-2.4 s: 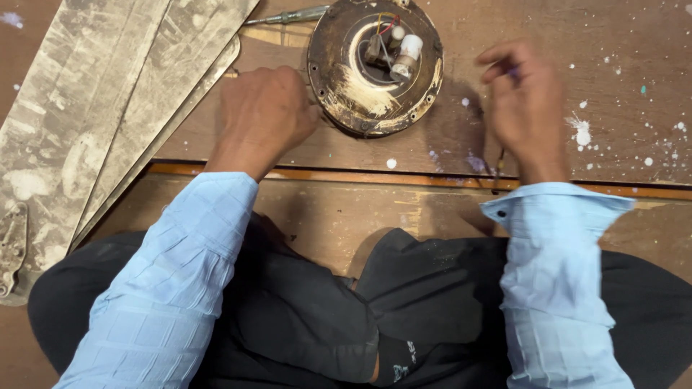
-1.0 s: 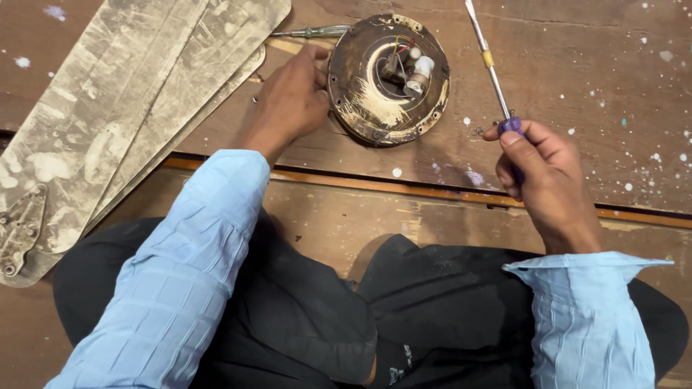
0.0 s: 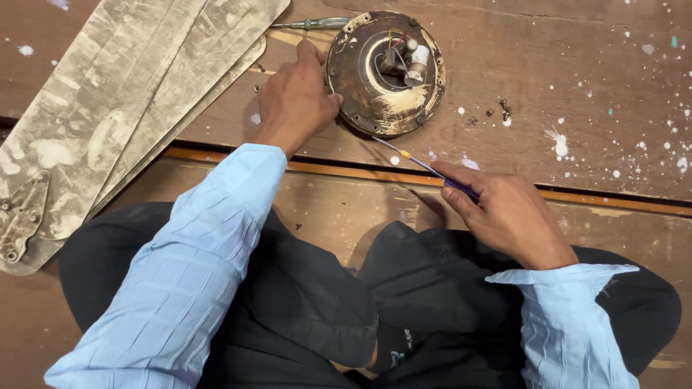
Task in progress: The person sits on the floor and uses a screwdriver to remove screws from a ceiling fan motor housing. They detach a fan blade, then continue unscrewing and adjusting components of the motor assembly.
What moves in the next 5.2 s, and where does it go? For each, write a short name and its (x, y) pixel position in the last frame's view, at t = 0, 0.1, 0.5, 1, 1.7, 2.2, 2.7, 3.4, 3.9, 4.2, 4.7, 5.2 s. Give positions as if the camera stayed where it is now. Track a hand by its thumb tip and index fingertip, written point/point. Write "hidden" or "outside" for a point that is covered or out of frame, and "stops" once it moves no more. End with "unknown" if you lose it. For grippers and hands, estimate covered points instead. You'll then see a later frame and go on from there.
purple-handled screwdriver: (430, 170) (427, 169) (417, 175) (399, 179) (431, 152) (433, 150) (448, 140) (465, 136) (549, 93) (571, 100) (538, 94) (491, 119)
small reddish-brown gasket strip: hidden hidden hidden hidden hidden (371, 71) (389, 67) (421, 165) (504, 131) hidden hidden hidden
left hand: (338, 100)/(314, 62) (340, 100)/(317, 58) (353, 108)/(349, 92) (359, 116)/(345, 99) (365, 114)/(356, 104) (363, 84)/(359, 82) (374, 88)/(376, 68) (411, 151)/(401, 152) (406, 143)/(396, 125) (396, 139)/(393, 125) (385, 135)/(384, 135) (348, 94)/(348, 92)
right hand: (443, 189)/(437, 161) (440, 190)/(437, 165) (429, 200)/(428, 170) (409, 207)/(411, 184) (436, 187)/(431, 167) (443, 185)/(437, 167) (452, 174)/(445, 163) (435, 158)/(437, 156) (516, 144)/(521, 137) (554, 133)/(559, 129) (530, 119)/(537, 110) (493, 139)/(497, 124)

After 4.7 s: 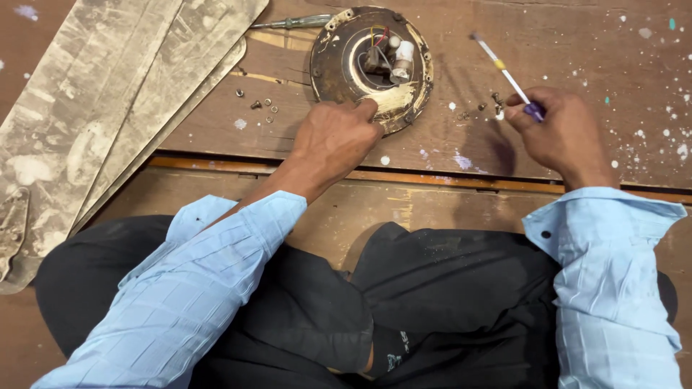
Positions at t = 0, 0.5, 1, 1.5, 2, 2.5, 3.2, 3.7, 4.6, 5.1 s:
purple-handled screwdriver: (517, 89) (470, 116) (434, 140) (415, 148) (400, 156) (382, 156) (353, 115) (357, 117) (358, 141) (368, 156)
left hand: (363, 135)/(363, 135) (324, 95)/(324, 93) (316, 100)/(302, 85) (321, 92)/(306, 89) (323, 88)/(301, 75) (317, 91)/(304, 71) (332, 120)/(314, 82) (335, 118)/(318, 74) (335, 118)/(316, 80) (316, 94)/(323, 71)
right hand: (510, 114)/(516, 105) (472, 136)/(477, 120) (451, 152)/(450, 136) (433, 167)/(421, 144) (414, 181)/(399, 148) (396, 189)/(387, 148) (368, 143)/(357, 115) (370, 144)/(356, 113) (367, 170)/(359, 135) (382, 192)/(372, 157)

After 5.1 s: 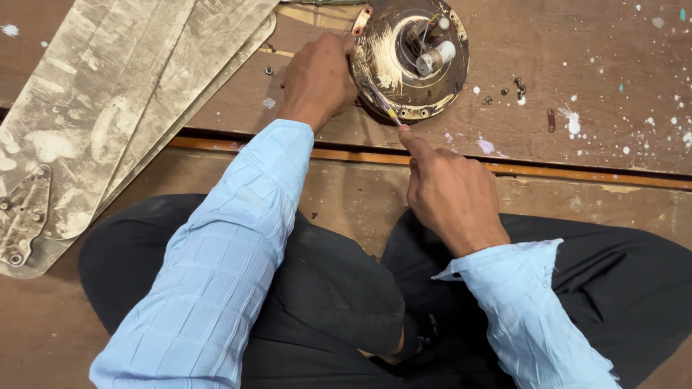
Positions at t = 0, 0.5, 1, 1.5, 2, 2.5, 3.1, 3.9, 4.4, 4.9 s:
purple-handled screwdriver: (407, 132) (408, 131) (404, 131) (400, 123) (399, 111) (406, 119) (403, 122) (429, 142) (420, 139) (410, 127)
left hand: (347, 74)/(354, 51) (355, 85)/(352, 38) (351, 61)/(346, 47) (353, 74)/(345, 62) (347, 66)/(346, 53) (351, 53)/(347, 50) (351, 56)/(355, 53) (355, 63)/(353, 48) (360, 57)/(353, 59) (358, 53)/(354, 54)
right hand: (419, 165)/(409, 133) (424, 154)/(411, 126) (413, 166)/(404, 131) (412, 156)/(399, 121) (405, 142)/(395, 107) (411, 145)/(408, 112) (408, 142)/(399, 114) (435, 169)/(430, 141) (428, 164)/(423, 135) (417, 154)/(411, 128)

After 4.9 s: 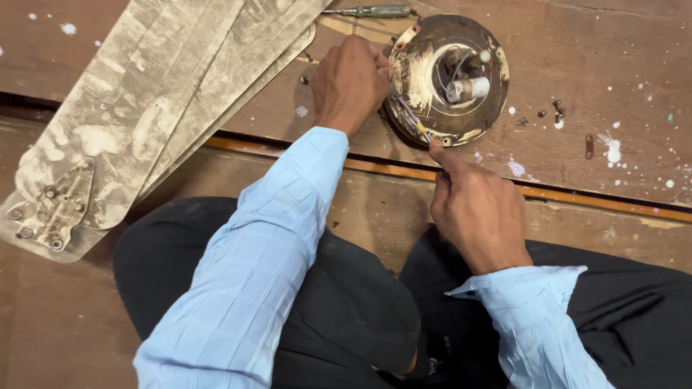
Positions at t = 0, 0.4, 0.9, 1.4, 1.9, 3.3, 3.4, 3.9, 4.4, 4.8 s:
purple-handled screwdriver: (436, 148) (438, 137) (440, 140) (440, 148) (442, 135) (462, 175) (462, 173) (458, 180) (463, 167) (461, 188)
round ceiling fan motor housing: (447, 80) (446, 77) (449, 79) (450, 86) (452, 83) (451, 81) (454, 79) (466, 85) stops
left hand: (388, 71)/(385, 71) (388, 68)/(385, 71) (393, 64)/(387, 67) (392, 65)/(389, 69) (395, 64)/(388, 67) (401, 76)/(376, 71) (401, 76)/(378, 70) (398, 60)/(380, 56) (404, 66)/(387, 62) (396, 66)/(378, 70)
right hand: (441, 175)/(436, 149) (451, 169)/(440, 142) (455, 167)/(442, 137) (450, 172)/(439, 141) (453, 164)/(443, 134) (470, 205)/(468, 174) (469, 205)/(467, 175) (458, 209)/(459, 177) (468, 185)/(456, 159) (461, 206)/(464, 178)

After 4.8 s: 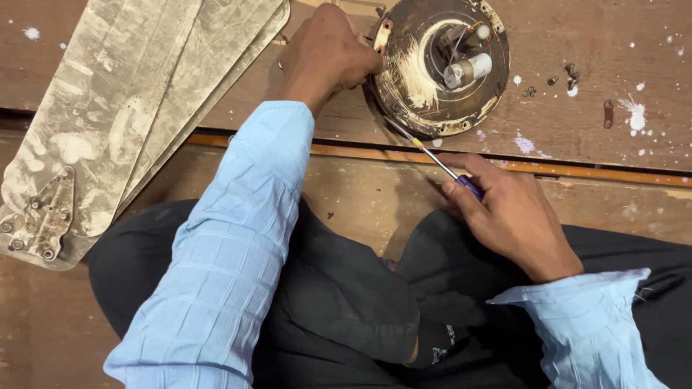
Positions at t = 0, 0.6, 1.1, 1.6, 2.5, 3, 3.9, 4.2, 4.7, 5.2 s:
purple-handled screwdriver: (444, 168) (458, 162) (454, 157) (436, 137) (491, 147) (463, 135) (462, 139) (462, 137) (466, 133) (553, 125)
round ceiling fan motor housing: (440, 66) (440, 68) (441, 70) (438, 69) (427, 76) (425, 76) (425, 80) (416, 90) stops
left hand: (370, 56)/(354, 62) (375, 57)/(357, 59) (378, 63)/(360, 60) (382, 64)/(363, 65) (356, 108)/(363, 65) (375, 98)/(346, 88) (356, 88)/(349, 87) (336, 75)/(329, 69) (340, 60)/(340, 57) (347, 138)/(332, 112)
right hand: (445, 186)/(447, 158) (461, 183)/(466, 159) (460, 185)/(457, 152) (446, 171)/(439, 123) (499, 166)/(502, 145) (469, 155)/(466, 135) (469, 154)/(465, 136) (469, 156)/(466, 136) (490, 147)/(500, 119) (577, 126)/(618, 102)

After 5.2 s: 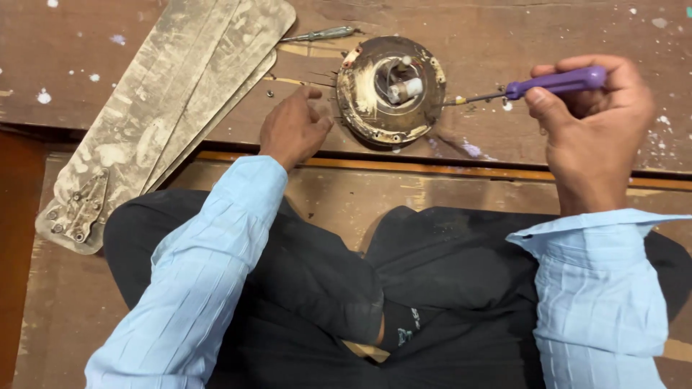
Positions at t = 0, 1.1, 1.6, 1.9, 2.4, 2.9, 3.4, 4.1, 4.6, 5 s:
purple-handled screwdriver: (508, 92) (501, 63) (461, 89) (452, 91) (435, 97) (428, 92) (426, 81) (414, 78) (405, 77) (405, 80)
round ceiling fan motor housing: (390, 91) (378, 82) (380, 80) (380, 80) (389, 77) (386, 74) (391, 73) stops
left hand: (331, 120)/(318, 97) (332, 128)/(339, 129) (357, 143)/(338, 134) (353, 126)/(349, 123) (326, 98)/(328, 99) (352, 119)/(331, 109) (360, 118)/(343, 117) (375, 127)/(359, 119) stops
right hand: (529, 91)/(562, 65) (532, 70)/(569, 45) (479, 79)/(508, 44) (475, 83)/(499, 60) (457, 92)/(482, 74) (448, 85)/(479, 63) (447, 76)/(480, 45) (435, 72)/(458, 40) (417, 69)/(441, 39) (415, 73)/(438, 43)

